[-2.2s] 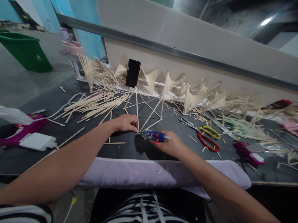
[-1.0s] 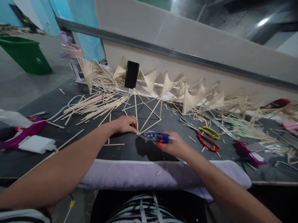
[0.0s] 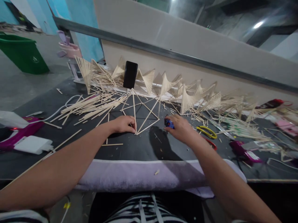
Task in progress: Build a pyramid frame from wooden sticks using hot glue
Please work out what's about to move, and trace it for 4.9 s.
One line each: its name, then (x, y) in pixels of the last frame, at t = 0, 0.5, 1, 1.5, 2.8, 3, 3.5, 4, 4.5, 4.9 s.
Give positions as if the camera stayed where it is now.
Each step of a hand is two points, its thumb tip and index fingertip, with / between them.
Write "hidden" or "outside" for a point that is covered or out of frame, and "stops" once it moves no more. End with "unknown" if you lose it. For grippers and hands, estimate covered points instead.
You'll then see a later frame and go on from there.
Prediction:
right hand: (165, 129)/(164, 120) (139, 129)/(139, 130) stops

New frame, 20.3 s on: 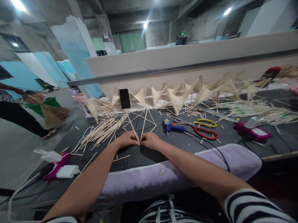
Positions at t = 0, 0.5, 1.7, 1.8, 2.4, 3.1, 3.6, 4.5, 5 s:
left hand: (139, 144)/(139, 143) (139, 144)/(139, 143) (139, 144)/(139, 143) (139, 144)/(139, 143) (135, 139)/(137, 138) (125, 129)/(126, 127) (124, 128)/(125, 127) (123, 128)/(123, 128) (125, 130)/(124, 129)
right hand: (141, 142)/(140, 142) (140, 142)/(141, 142) (140, 143)/(140, 142) (141, 143)/(140, 142) (147, 137)/(144, 137) (144, 140)/(142, 140) (143, 140)/(142, 140) (148, 136)/(146, 136) (149, 136)/(147, 137)

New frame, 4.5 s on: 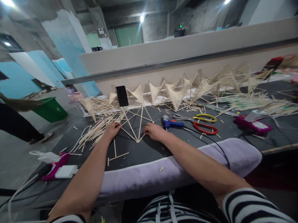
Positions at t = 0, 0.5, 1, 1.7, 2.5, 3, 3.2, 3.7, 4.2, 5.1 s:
wooden stick pyramid frame: (136, 122) (136, 122) (136, 121) (133, 121) (141, 122) stops
left hand: (122, 126)/(121, 126) (124, 128)/(123, 128) (122, 127)/(122, 127) (122, 130)/(121, 129) (132, 140)/(133, 140) (131, 139)/(133, 137) (132, 140)/(133, 140) stops
right hand: (147, 133)/(145, 134) (148, 133)/(146, 134) (145, 129)/(144, 131) (149, 125)/(145, 126) (143, 135)/(139, 134) (141, 134)/(141, 135) (140, 137)/(139, 136) (143, 137)/(141, 136) (142, 137)/(141, 137) (141, 138)/(139, 139)

